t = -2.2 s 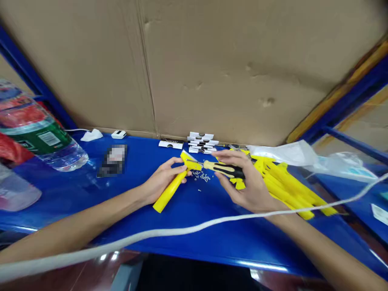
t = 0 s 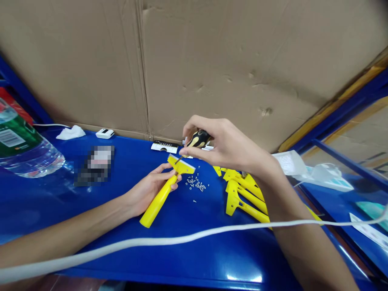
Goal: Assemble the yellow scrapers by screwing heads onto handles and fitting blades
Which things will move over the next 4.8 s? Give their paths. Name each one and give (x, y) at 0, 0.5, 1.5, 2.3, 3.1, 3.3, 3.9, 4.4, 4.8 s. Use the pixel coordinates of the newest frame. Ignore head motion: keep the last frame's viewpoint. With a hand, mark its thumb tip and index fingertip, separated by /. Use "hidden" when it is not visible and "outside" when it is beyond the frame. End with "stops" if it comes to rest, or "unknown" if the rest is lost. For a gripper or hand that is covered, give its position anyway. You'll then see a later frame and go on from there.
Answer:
yellow and black screwdriver: (194, 141) (189, 142) (190, 144) (191, 142) (190, 145) (189, 145) (196, 145) (215, 124) (228, 113)
yellow scraper with blade: (164, 192) (163, 192) (163, 192) (163, 191) (163, 190) (163, 189) (162, 186) (165, 171) (192, 160)
left hand: (177, 172)/(176, 166) (177, 172)/(176, 167) (176, 172)/(175, 165) (176, 171)/(172, 166) (175, 170)/(172, 165) (174, 170)/(172, 164) (177, 169)/(172, 162) (178, 159)/(172, 143) (208, 141)/(199, 129)
right hand: (186, 150)/(186, 143) (184, 151)/(179, 137) (185, 154)/(186, 142) (188, 152)/(184, 142) (185, 153)/(186, 148) (184, 154)/(186, 150) (193, 155)/(196, 149) (206, 132)/(219, 136) (222, 135)/(237, 130)

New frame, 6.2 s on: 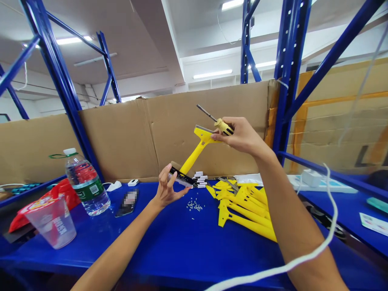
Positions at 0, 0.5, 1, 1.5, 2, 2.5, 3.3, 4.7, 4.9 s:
yellow and black screwdriver: (221, 125) (209, 132) (191, 154) (186, 157) (190, 157) (191, 156) (188, 164) (205, 155) (208, 152)
yellow scraper with blade: (196, 151) (185, 162) (178, 180) (186, 175) (186, 197) (191, 195) (180, 199) (161, 195) (159, 196)
black and white card sleeve: (182, 178) (183, 179) (185, 176) (190, 182) (186, 179) (190, 182) (181, 176) (169, 178) (166, 183)
left hand: (189, 185)/(177, 175) (194, 186)/(176, 173) (199, 187)/(174, 163) (192, 184)/(188, 166) (192, 180)/(198, 176) (198, 185)/(202, 183) (186, 182)/(184, 195) (171, 177)/(165, 178) (166, 183)/(162, 184)
right hand: (207, 136)/(221, 136) (196, 145)/(209, 142) (191, 166)/(200, 160) (184, 169)/(194, 166) (190, 170)/(197, 162) (195, 166)/(198, 161) (194, 175)/(192, 173) (207, 167)/(207, 164) (209, 165)/(209, 162)

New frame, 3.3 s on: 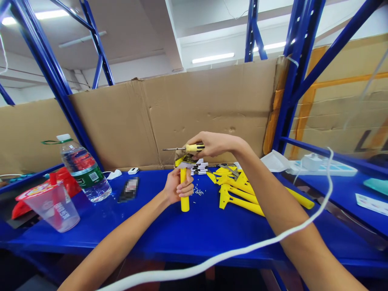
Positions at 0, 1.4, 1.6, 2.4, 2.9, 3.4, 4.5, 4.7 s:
yellow and black screwdriver: (190, 148) (207, 140) (210, 136) (228, 171) (227, 193) (216, 174) (216, 174) (220, 172)
yellow scraper with blade: (184, 182) (162, 181) (160, 183) (155, 186) stops
black and white card sleeve: (184, 159) (170, 165) (167, 170) (161, 175) stops
yellow scraper handle: (240, 203) (240, 203) (240, 203) (240, 203) (245, 207) (221, 193) (206, 165) (211, 162)
left hand: (188, 167)/(186, 180) (172, 164)/(165, 165) (167, 170)/(162, 172) (185, 172)/(185, 169) (190, 180)/(189, 177) (202, 185)/(201, 177) (190, 161)/(188, 161) (190, 160)/(186, 159)
right hand: (197, 159)/(195, 157) (210, 151)/(209, 149) (211, 150)/(212, 147) (222, 183)/(233, 183) (227, 208)/(237, 200) (207, 181)/(214, 180) (201, 181)/(210, 177) (205, 176)/(213, 174)

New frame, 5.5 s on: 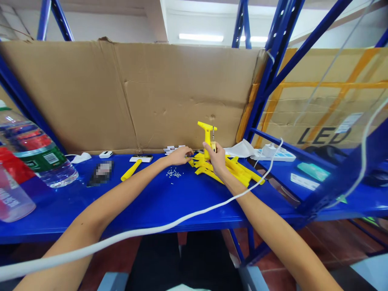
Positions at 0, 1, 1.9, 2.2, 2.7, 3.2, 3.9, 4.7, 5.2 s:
yellow and black screwdriver: (213, 145) (218, 142) (213, 145) (214, 144) (212, 145) (212, 145) (191, 159) (194, 154) (198, 150)
yellow scraper handle: (207, 140) (214, 137) (207, 139) (208, 138) (207, 140) (207, 138) (192, 173) (199, 171) (203, 170)
small yellow clamp plate: hidden hidden (191, 157) (191, 139) (189, 155) (185, 133) (153, 146) (165, 154) (172, 159)
metal scraper blade: hidden hidden (187, 161) (187, 161) (187, 153) (188, 143) (176, 148) (179, 150) (180, 152)
left hand: (190, 158)/(192, 155) (190, 162)/(193, 158) (191, 160)/(190, 155) (193, 145)/(193, 145) (188, 164)/(190, 161) (194, 137)/(190, 136) (169, 144)/(166, 143) unknown
right hand: (203, 142)/(208, 149) (210, 140)/(216, 148) (204, 143)/(210, 150) (205, 145)/(211, 149) (204, 146)/(208, 149) (202, 147)/(208, 148) (181, 164)/(186, 163) (185, 157)/(190, 161) (189, 153)/(190, 160)

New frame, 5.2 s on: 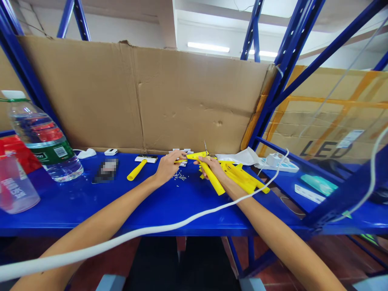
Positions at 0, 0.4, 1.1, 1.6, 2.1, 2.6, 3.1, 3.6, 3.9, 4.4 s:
yellow and black screwdriver: (207, 154) (207, 155) (204, 160) (205, 159) (206, 159) (206, 160) (206, 160) (206, 160) (198, 165) (193, 169)
yellow scraper handle: (210, 174) (210, 176) (209, 181) (210, 182) (211, 181) (210, 182) (211, 182) (211, 181) (209, 186) (208, 188)
small yellow clamp plate: (180, 161) (182, 164) (180, 162) (181, 162) (176, 159) (178, 150) (173, 149) (184, 153) (184, 175) (184, 179)
metal scraper blade: (189, 154) (195, 155) (196, 159) (197, 159) (194, 161) (194, 162) (194, 162) (194, 161) (192, 167) (179, 183)
left hand: (183, 161)/(185, 161) (184, 164)/(189, 164) (191, 162)/(191, 163) (193, 162)/(190, 162) (179, 152)/(179, 153) (176, 148)/(171, 150) (179, 147)/(177, 150) (185, 158)/(183, 154) (186, 172)/(186, 170) (193, 173)/(190, 170)
right hand: (198, 156)/(197, 163) (196, 157)/(197, 163) (192, 163)/(195, 170) (193, 163)/(195, 171) (193, 161)/(197, 171) (194, 162)/(196, 171) (194, 162)/(197, 170) (195, 162)/(196, 170) (188, 172)/(191, 181) (188, 177)/(188, 187)

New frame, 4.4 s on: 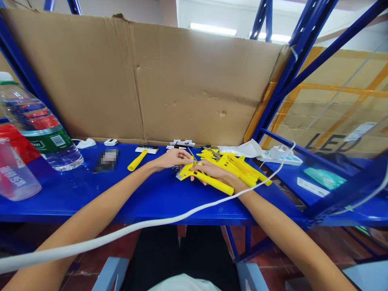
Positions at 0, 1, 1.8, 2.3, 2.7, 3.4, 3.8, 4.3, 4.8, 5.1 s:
yellow and black screwdriver: (195, 160) (199, 159) (200, 158) (202, 156) (202, 156) (206, 153) stops
small yellow clamp plate: (186, 171) (188, 163) (189, 161) (191, 158) (191, 157) (193, 154) (193, 154) (194, 154) (193, 154) (197, 151)
metal scraper blade: (180, 175) (181, 165) hidden hidden hidden hidden hidden hidden hidden hidden
left hand: (194, 164)/(192, 162) (195, 156)/(191, 159) (194, 155)/(190, 156) (194, 155)/(194, 154) (194, 156)/(195, 153) (192, 150)/(190, 151) (193, 151)/(191, 152) (193, 151)/(191, 152) (192, 149)/(192, 150) (193, 152)/(190, 153)
right hand: (189, 169)/(190, 178) (189, 161)/(191, 170) (188, 159)/(194, 169) (190, 157)/(194, 167) (190, 157)/(193, 163) (193, 154)/(196, 160) (193, 154)/(196, 162) (193, 154)/(196, 161) (193, 154)/(196, 161) (196, 151)/(196, 158)

